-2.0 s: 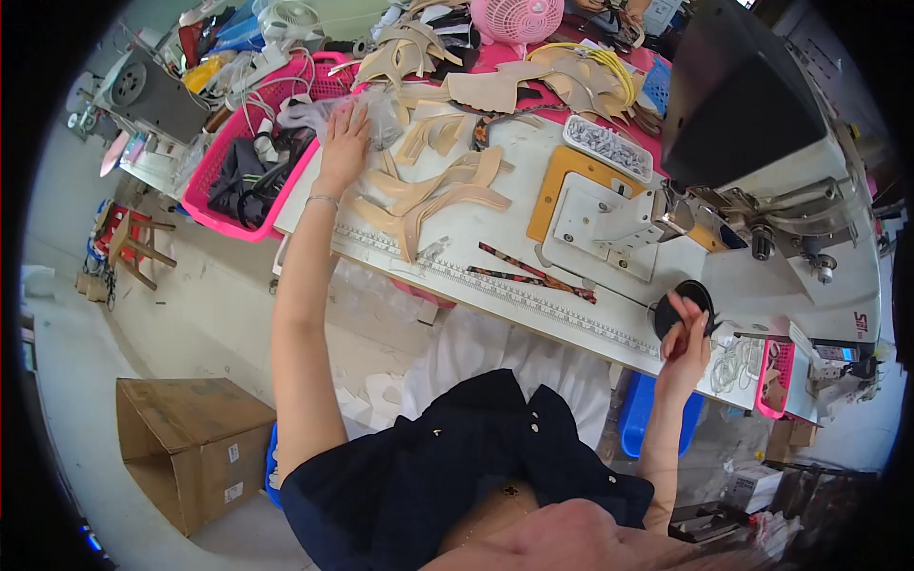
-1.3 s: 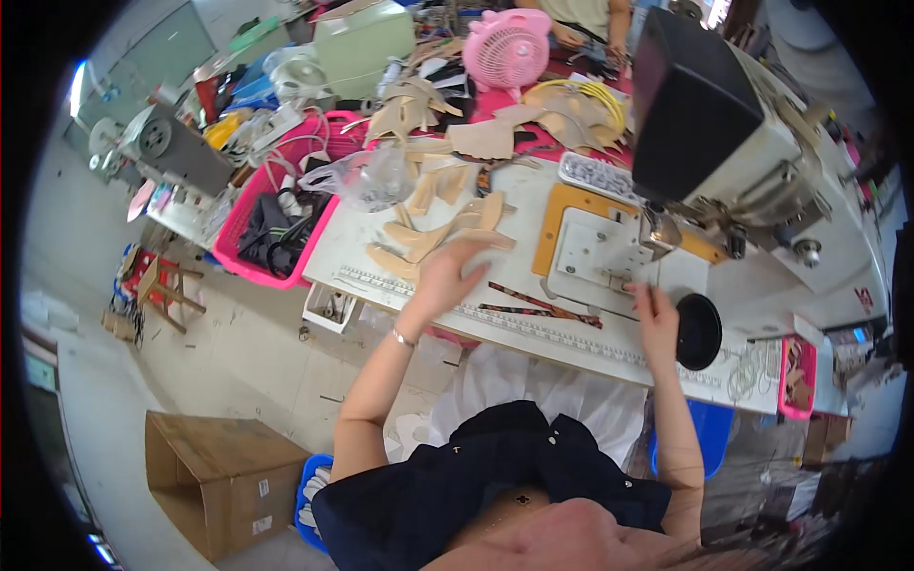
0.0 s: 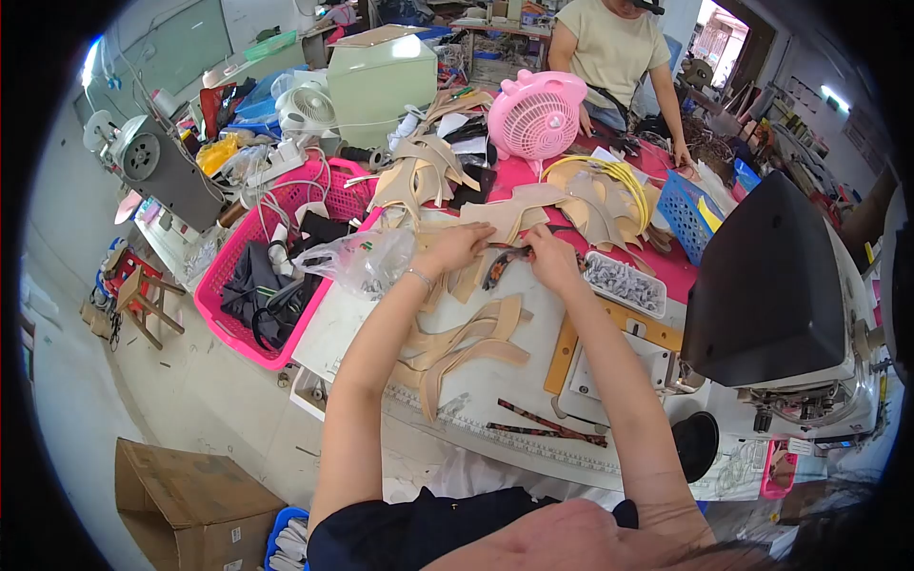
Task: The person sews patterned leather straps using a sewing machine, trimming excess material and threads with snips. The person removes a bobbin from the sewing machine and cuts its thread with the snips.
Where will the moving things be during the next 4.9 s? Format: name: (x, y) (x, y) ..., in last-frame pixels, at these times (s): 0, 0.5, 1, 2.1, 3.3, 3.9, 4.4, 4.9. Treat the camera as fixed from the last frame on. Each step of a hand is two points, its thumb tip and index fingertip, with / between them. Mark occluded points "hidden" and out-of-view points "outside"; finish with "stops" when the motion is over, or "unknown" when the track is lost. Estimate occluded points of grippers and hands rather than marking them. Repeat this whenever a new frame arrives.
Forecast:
black thread snips: hidden hidden hidden hidden (693, 442) (683, 459) (670, 471) (649, 477)
wide curved floral leather piece: (498, 267) (539, 365) (548, 382) (594, 324) (663, 402) (658, 397) (660, 389) (653, 391)
wide curved floral leather piece with black backing: hidden (588, 331) (593, 407) stops
thin patterned leather strap: (531, 431) (531, 431) (531, 431) (531, 431) (531, 431) (531, 431) (531, 431) (604, 432)
thin patterned leather strap: (540, 420) (540, 420) (540, 420) (540, 420) (540, 420) (540, 420) (540, 420) (574, 416)
left hand: (484, 247)/(493, 228) (511, 270)/(514, 242) (545, 453)/(553, 434) (604, 332)/(598, 320) (681, 390)/(665, 406) (681, 386)/(671, 399) (674, 390)/(667, 385) (586, 442)/(576, 436)
right hand: (535, 255)/(529, 247) (567, 366)/(558, 349) (623, 461)/(615, 460) (732, 386)/(724, 394) (682, 434)/(663, 445) (671, 450)/(652, 463) (661, 463)/(643, 473) (637, 472)/(623, 482)

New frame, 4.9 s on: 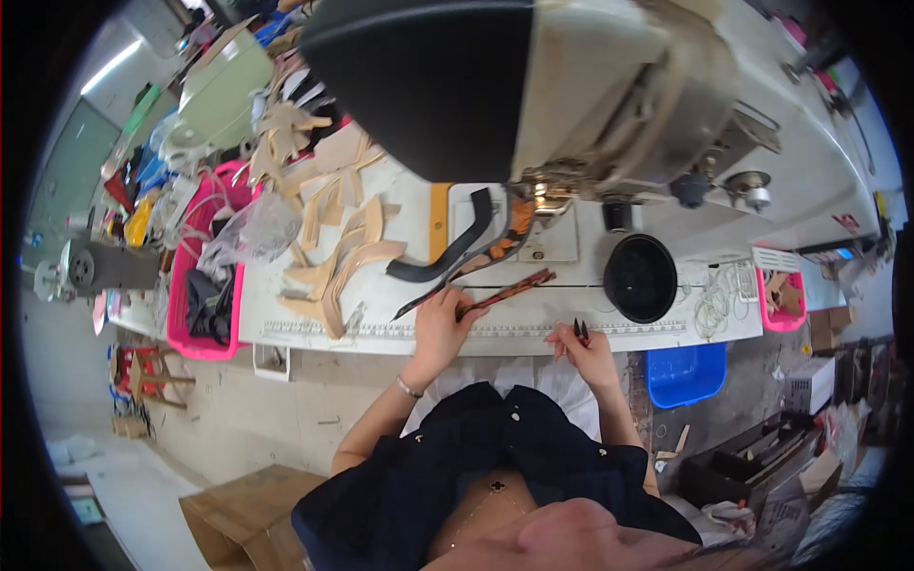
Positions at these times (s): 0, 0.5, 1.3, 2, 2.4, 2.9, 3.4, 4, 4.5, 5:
black thread snips: (581, 333) (564, 279) (583, 282) (565, 249) (575, 270) (562, 250) (569, 245) (640, 219) (632, 210) hidden
wide curved floral leather piece: (511, 233) (511, 233) (511, 233) (518, 218) (517, 221) (517, 225) (518, 224) (508, 236) (504, 241) (501, 274)
thin patterned leather strap: (507, 294) (544, 303) (561, 277) (559, 312) (590, 324) (600, 321) (539, 250) (586, 235) (572, 209) (568, 196)
thin patterned leather strap: (507, 288) (534, 301) (506, 304) stops
left hand: (482, 311)/(466, 307) (517, 331)/(503, 330) (515, 325)/(502, 309) (503, 249)/(503, 233) (499, 244)/(495, 231) (507, 244)/(512, 248) (512, 245)/(516, 250) (520, 214)/(528, 230) (518, 212)/(532, 236) (521, 234)/(529, 249)
right hand: (561, 329)/(553, 345) (540, 280)/(527, 291) (563, 271)/(548, 275) (526, 243)/(519, 250) (543, 264)/(529, 276) (529, 252)/(521, 270) (539, 255)/(537, 266) (614, 218)/(624, 230) (598, 198)/(600, 199) (602, 208)/(606, 204)

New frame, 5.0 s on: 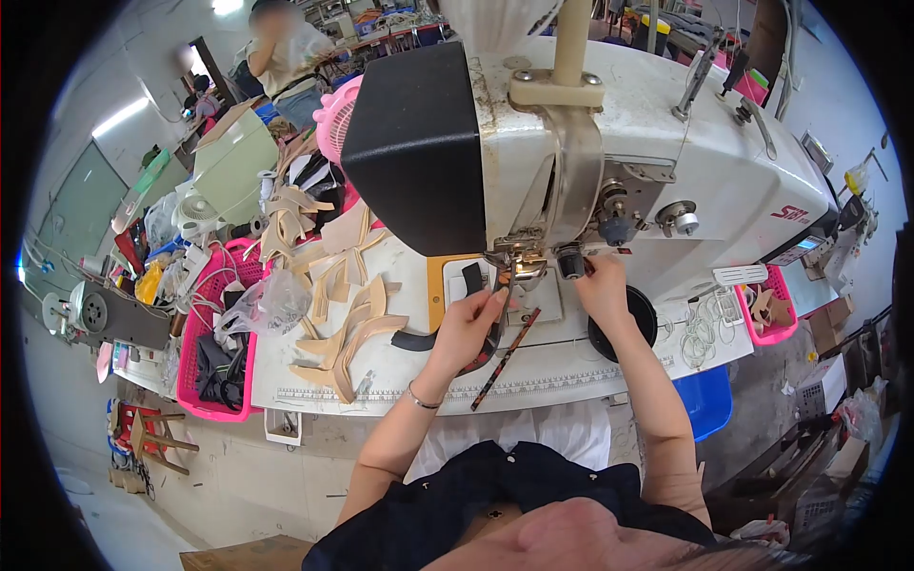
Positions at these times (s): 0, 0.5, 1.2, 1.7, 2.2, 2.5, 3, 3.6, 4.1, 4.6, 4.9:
black plastic bowl: (628, 323) (628, 323) (628, 323) (605, 314) (481, 363) (354, 364) (267, 372) stops
wide curved floral leather piece: (491, 331) (501, 331) (488, 319) (591, 286) stops
small clear plastic bag of parts: hidden hidden hidden hidden hidden hidden (617, 186) (606, 178) (547, 182) (549, 178) (581, 169)
left hand: (504, 295)/(514, 308) (508, 296)/(518, 311) (456, 286)/(482, 301) (441, 329)/(457, 337) (454, 371)/(452, 345) (329, 387)/(330, 375) (254, 402)/(257, 398) (232, 420)/(230, 422) (251, 392)/(240, 388) stops
right hand: (573, 265)/(576, 261) (554, 304)/(521, 271) (633, 318)/(635, 313) (589, 342)/(598, 335) (520, 410)/(495, 398) (518, 339)/(512, 335) (618, 203)/(619, 200) (611, 204)/(609, 197) (571, 230)/(555, 217) (554, 202)/(560, 179) (579, 169)/(594, 165)

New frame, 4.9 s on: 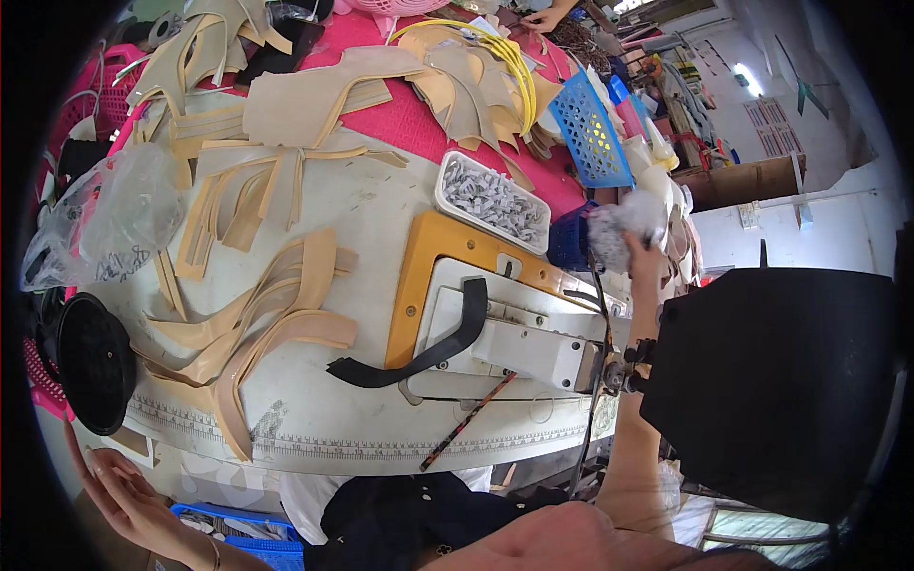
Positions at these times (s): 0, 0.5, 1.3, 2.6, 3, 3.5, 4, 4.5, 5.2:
black thread snips: hidden hidden hidden hidden (592, 341) (563, 462) (571, 459) (574, 472) (613, 423)
wide curved floral leather piece: (598, 374) (598, 374) (598, 374) (598, 374) (598, 374) (598, 374) (598, 374) (598, 374) (516, 375)
small clear plastic bag of parts: (626, 228) (649, 241) (638, 243) (638, 243) hidden hidden hidden hidden hidden
left hand: (93, 459)/(72, 431) (102, 434)/(80, 398) (107, 442)/(86, 412) (159, 465)/(134, 425) (476, 497)/(488, 472) (554, 461)/(551, 448) (547, 467)/(544, 456) (536, 495)/(535, 488) (594, 461)/(615, 445)
right hand: (628, 231)/(633, 230) (646, 253)/(659, 253) (588, 244)/(597, 240) (622, 284)/(625, 282) (577, 342)/(580, 343) (542, 465)/(538, 459) (551, 452)/(543, 442) (543, 476)/(539, 469) (591, 431)/(579, 426)

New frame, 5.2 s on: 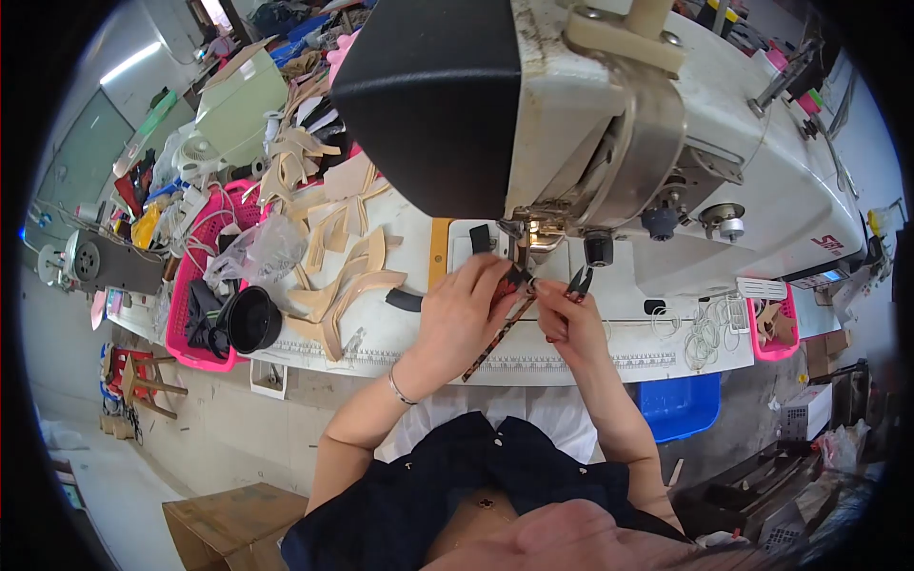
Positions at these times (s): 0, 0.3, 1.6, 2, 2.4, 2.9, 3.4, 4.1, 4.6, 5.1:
black thread snips: (578, 284) (581, 282) (573, 270) (571, 262) hidden hidden hidden hidden hidden hidden
wide curved floral leather piece: (511, 278) (509, 278) (509, 279) (506, 260) (509, 259) (511, 256) (515, 250) (502, 236) (440, 281) (468, 305)
thin patterned leather strap: hidden hidden hidden hidden hidden hidden hidden hidden (443, 335) (421, 348)
left hand: (513, 297)/(508, 269) (494, 276)/(494, 272) (514, 275)/(517, 286) (511, 254)/(513, 273) (515, 247)/(513, 264) (507, 252)/(500, 272) (508, 255)/(501, 276) (504, 228)/(505, 243) (506, 239)/(498, 245) (504, 233)/(510, 244)
right hand: (546, 291)/(533, 289) (539, 284)/(530, 281) (538, 280)/(538, 288) (539, 261)/(541, 269) (593, 234)/(588, 250) (586, 235)/(585, 248) (581, 237)/(584, 247) (581, 237)/(585, 253) (596, 232)/(587, 244) (592, 231)/(588, 247)

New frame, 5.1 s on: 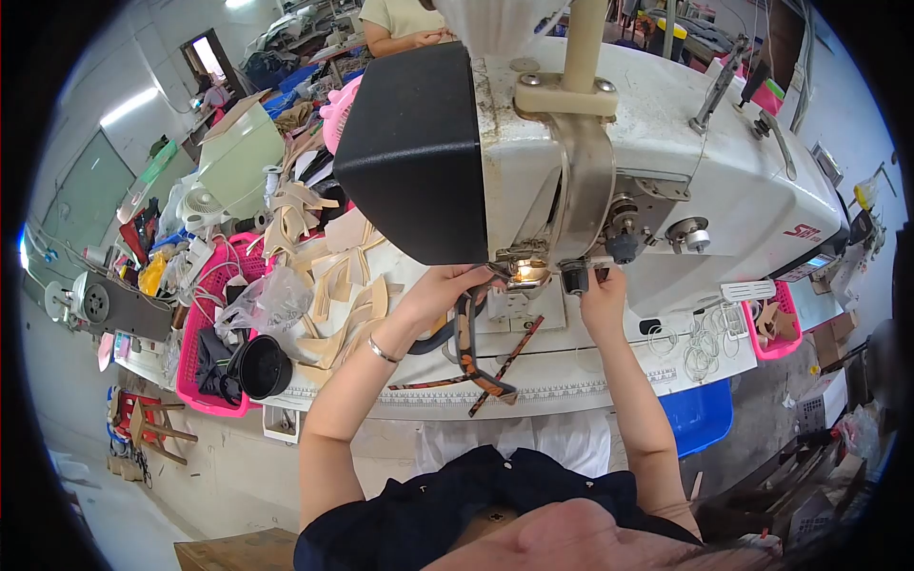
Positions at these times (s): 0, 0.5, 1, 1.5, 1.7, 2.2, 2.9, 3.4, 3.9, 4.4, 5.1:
black thread snips: hidden (569, 315) (565, 303) (551, 319) (544, 325) (554, 300) (552, 304) (558, 315) (566, 323) (518, 343) (545, 339)
wide curved floral leather piece: (467, 343) (519, 311) (539, 317) (540, 353) (530, 353) (530, 316) (513, 296) (488, 281) hidden hidden hidden
wide curved floral leather piece with black backing: (436, 338) (436, 338) (436, 338) (436, 338) (436, 338) (436, 338) (436, 338) (436, 338) (475, 306) (521, 420) (508, 310)
thin patterned leather strap: (426, 384) (568, 392) (540, 391) (466, 390) (469, 362) (390, 346) hidden hidden hidden hidden hidden
thin patterned leather strap: (507, 364) (507, 364) (507, 364) (507, 364) (507, 364) (507, 364) (507, 364) (507, 364) (511, 361) (536, 317) (487, 371)
left hand: (493, 273)/(501, 283) (519, 313)/(527, 324) (519, 291)/(518, 309) (513, 290)/(511, 306) (511, 290)/(508, 306) (513, 313)/(498, 313) (509, 314)/(505, 319) (497, 283)/(495, 296) (478, 315)/(460, 310) (505, 439)/(517, 417) (509, 302)/(506, 325)
right hand: (575, 262)/(573, 278) (542, 327)/(548, 330) (539, 308)/(541, 321) (523, 322)/(525, 330) (515, 328)/(519, 334) (526, 302)/(527, 310) (526, 299)/(524, 315) (531, 311)/(520, 315) (540, 322)/(530, 328) (496, 351)/(491, 365) (522, 329)/(518, 348)

